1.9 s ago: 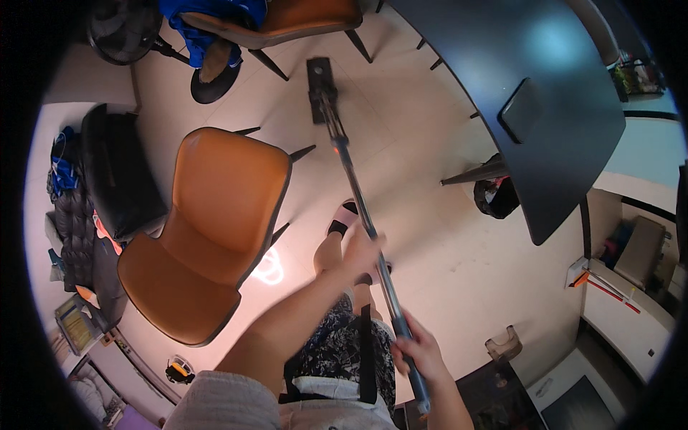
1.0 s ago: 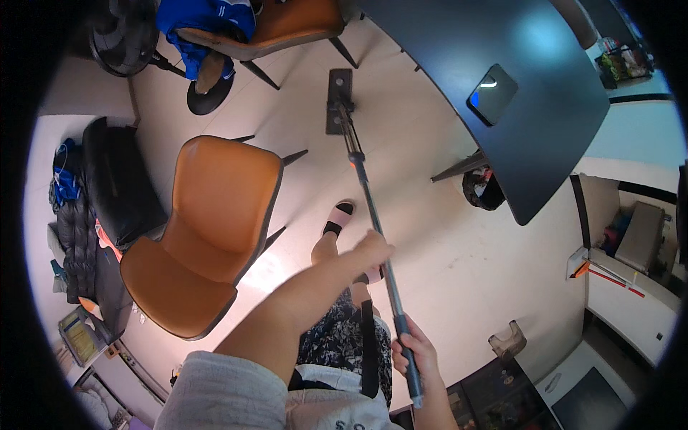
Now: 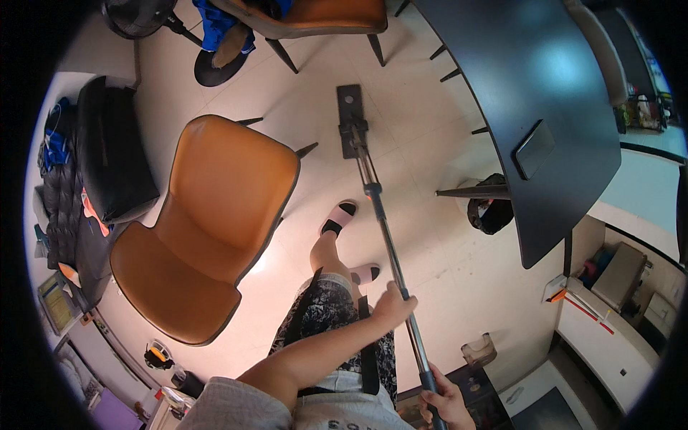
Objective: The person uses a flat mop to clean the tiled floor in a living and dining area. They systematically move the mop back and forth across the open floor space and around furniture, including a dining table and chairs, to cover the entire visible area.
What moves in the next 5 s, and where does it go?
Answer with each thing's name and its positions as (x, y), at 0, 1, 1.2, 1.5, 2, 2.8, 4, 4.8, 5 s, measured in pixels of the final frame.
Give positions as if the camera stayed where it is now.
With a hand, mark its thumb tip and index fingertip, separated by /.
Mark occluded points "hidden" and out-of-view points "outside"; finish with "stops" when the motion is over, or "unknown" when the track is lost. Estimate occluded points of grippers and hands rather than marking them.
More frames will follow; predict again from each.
flat mop with metal pole and grey grip: (386, 232) (412, 250) (419, 209) (425, 180) (448, 242) (429, 302) (445, 193) (459, 197) (453, 224)
left hand: (413, 296)/(395, 289) (421, 305)/(403, 294) (426, 254)/(407, 243) (423, 223)/(412, 215) (439, 285)/(430, 272) (420, 341)/(405, 326) (429, 226)/(418, 226) (437, 233)/(434, 231) (431, 259)/(425, 244)
right hand: (423, 392)/(428, 363) (415, 392)/(421, 368) (421, 346)/(426, 323) (434, 309)/(429, 289) (439, 369)/(432, 366) (409, 417)/(408, 396) (423, 307)/(418, 287) (448, 327)/(438, 338) (428, 348)/(415, 359)

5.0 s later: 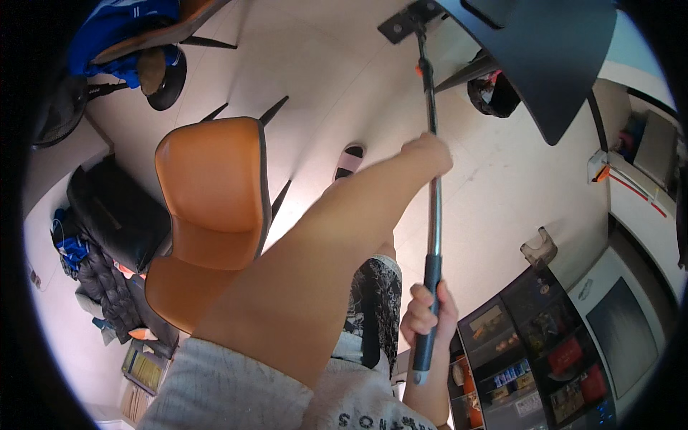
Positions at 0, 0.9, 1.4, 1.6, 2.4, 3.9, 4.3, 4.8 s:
flat mop with metal pole and grey grip: (432, 116) (430, 149) (413, 234) (413, 241) (404, 153) (523, 288) (546, 292) (572, 298)
orange dining chair with grey back: (206, 217) (206, 217) (206, 217) (206, 217) (206, 217) (213, 236) (251, 195) (321, 85)
left hand: (430, 166)/(420, 151) (414, 180)/(410, 180) (406, 286)/(404, 279) (420, 276)/(405, 274) (405, 198)/(401, 199) (233, 324)/(227, 305) (325, 282)/(304, 264) (388, 221)/(378, 189)
right hand: (448, 282)/(433, 300) (401, 304)/(373, 313) (416, 394)/(397, 406) (406, 406)/(393, 408) (440, 335)/(438, 304) (600, 349)/(601, 338) (606, 338)/(607, 332) (602, 341)/(603, 338)

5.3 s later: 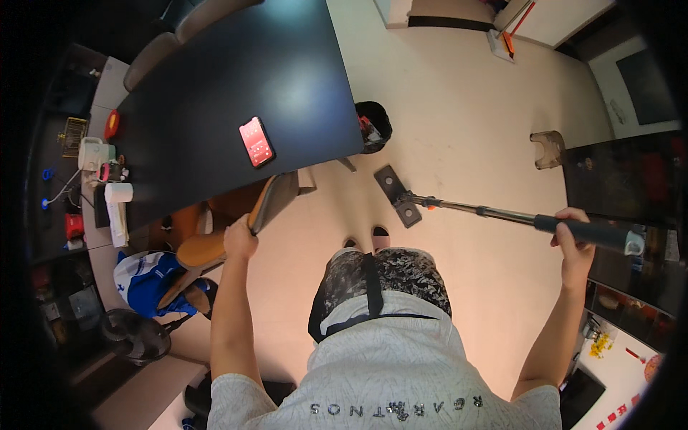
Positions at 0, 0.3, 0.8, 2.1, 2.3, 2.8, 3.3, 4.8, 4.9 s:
flat mop with metal pole and grey grip: (471, 209) (437, 210) (417, 250) (446, 404) (457, 407) (485, 354) (489, 371) (533, 248) (532, 255)
orange dining chair with grey back: (239, 220) (241, 222) (242, 184) stops
left hand: (251, 237)/(250, 216) (267, 244)/(251, 223) (424, 218)/(439, 221) (434, 378)/(436, 378) (445, 375)/(449, 373) (471, 300)/(483, 295) (481, 330)/(481, 326) (545, 208)/(543, 206) (543, 214)/(540, 212)
right hand: (558, 227)/(560, 219) (549, 259)/(551, 231) (592, 285)/(585, 279) (467, 425)/(470, 422) (488, 427)/(487, 427) (577, 386)/(580, 369) (583, 384)/(580, 374) (650, 173)/(651, 177) (648, 176)/(649, 179)

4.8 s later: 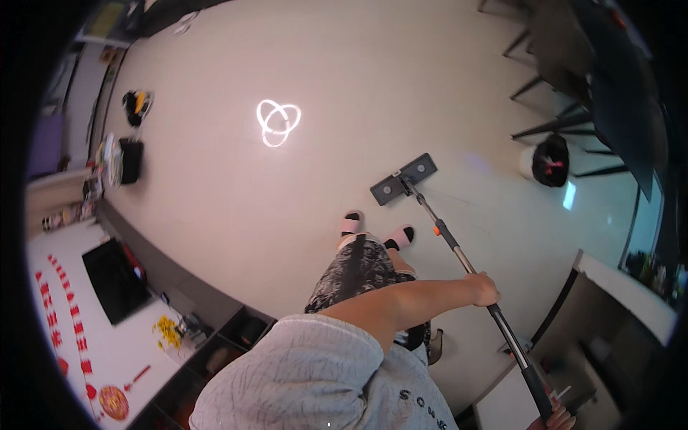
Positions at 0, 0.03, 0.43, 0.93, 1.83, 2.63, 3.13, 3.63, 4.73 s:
flat mop with metal pole and grey grip: (464, 261) (454, 258) (276, 203) (279, 228) (370, 300) (485, 293) (559, 315) (555, 282) (524, 237)
left hand: (493, 294)/(483, 296) (486, 290)/(477, 291) (314, 210)/(316, 208) (311, 229)/(312, 223) (388, 282)/(388, 275) (463, 263)/(465, 260) (542, 319)/(543, 317) (529, 291)/(531, 289) (499, 264)/(499, 265)
right hand: (571, 425)/outside (573, 420)/(558, 429) (389, 252)/(388, 259) (325, 331)/(327, 331) outside/(501, 425) (544, 418)/(539, 418) (590, 420)/(579, 425) (573, 411)/(569, 407) (502, 374)/(500, 365)

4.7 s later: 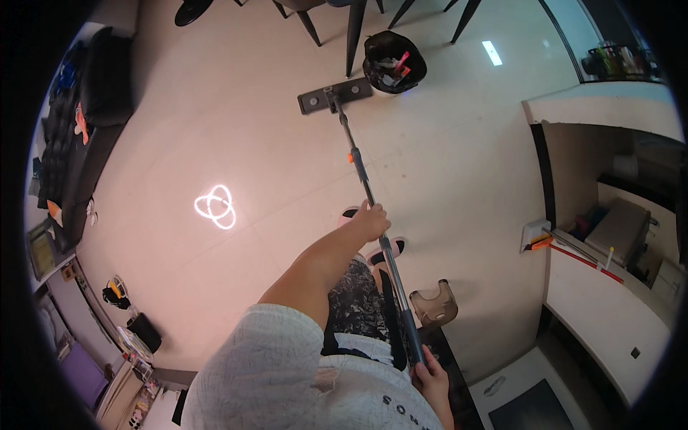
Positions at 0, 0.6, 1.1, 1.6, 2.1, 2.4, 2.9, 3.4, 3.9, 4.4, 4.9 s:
flat mop with metal pole and grey grip: (369, 193) (381, 219) (473, 278) (452, 255) (472, 267) (450, 245) (408, 262) (506, 237) (461, 244) (504, 246) (417, 259)
left hand: (378, 232)/(382, 231) (392, 258)/(394, 256) (479, 306)/(480, 305) (463, 273)/(466, 269) (488, 292)/(489, 289) (469, 265)/(468, 261) (413, 256)/(412, 250) (537, 244)/(536, 242) (484, 249)/(484, 246) (532, 260)/(532, 257) (429, 243)/(416, 230)
right hand: (418, 367)/(424, 350) (444, 387)/(449, 369) (528, 396)/(525, 397) (534, 360)/(534, 345) (555, 361)/(554, 350) (548, 335)/(545, 320) (540, 305)/(532, 286) (636, 299)/(633, 282) (592, 306)/(588, 289) (622, 316)/(621, 302) (551, 301)/(544, 284)

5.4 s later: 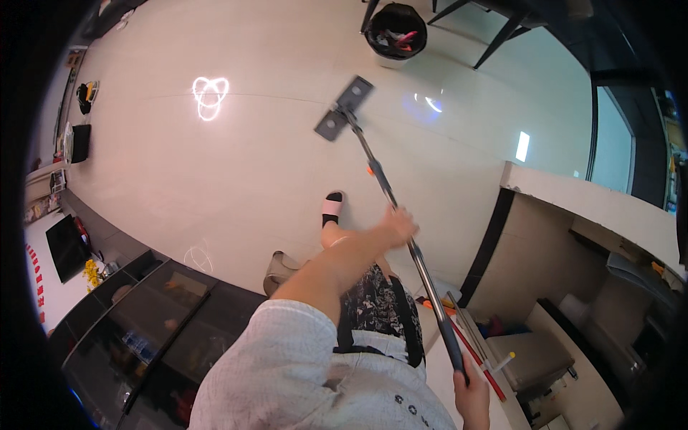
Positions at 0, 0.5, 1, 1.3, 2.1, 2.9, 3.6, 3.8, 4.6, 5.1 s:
flat mop with metal pole and grey grip: (391, 201) (423, 249) (409, 255) (391, 227) (407, 236) (395, 218) (396, 243) (406, 237) (408, 261) (332, 230)
left hand: (405, 236)/(408, 234) (427, 281)/(426, 280) (418, 289)/(417, 288) (402, 260)/(404, 259) (422, 266)/(422, 265) (405, 252)/(407, 250) (407, 276)/(410, 277) (417, 268)/(417, 269) (426, 281)/(428, 279) (358, 243)/(361, 241)
right hand: (460, 376)/(467, 356) (471, 400)/(476, 387) (461, 408)/(468, 392) (456, 393)/(463, 375) (491, 390)/(495, 369) (447, 385)/(457, 368) (450, 411)/(457, 392) (465, 396)/(473, 380) (508, 389)/(510, 374) (457, 353)/(460, 325)

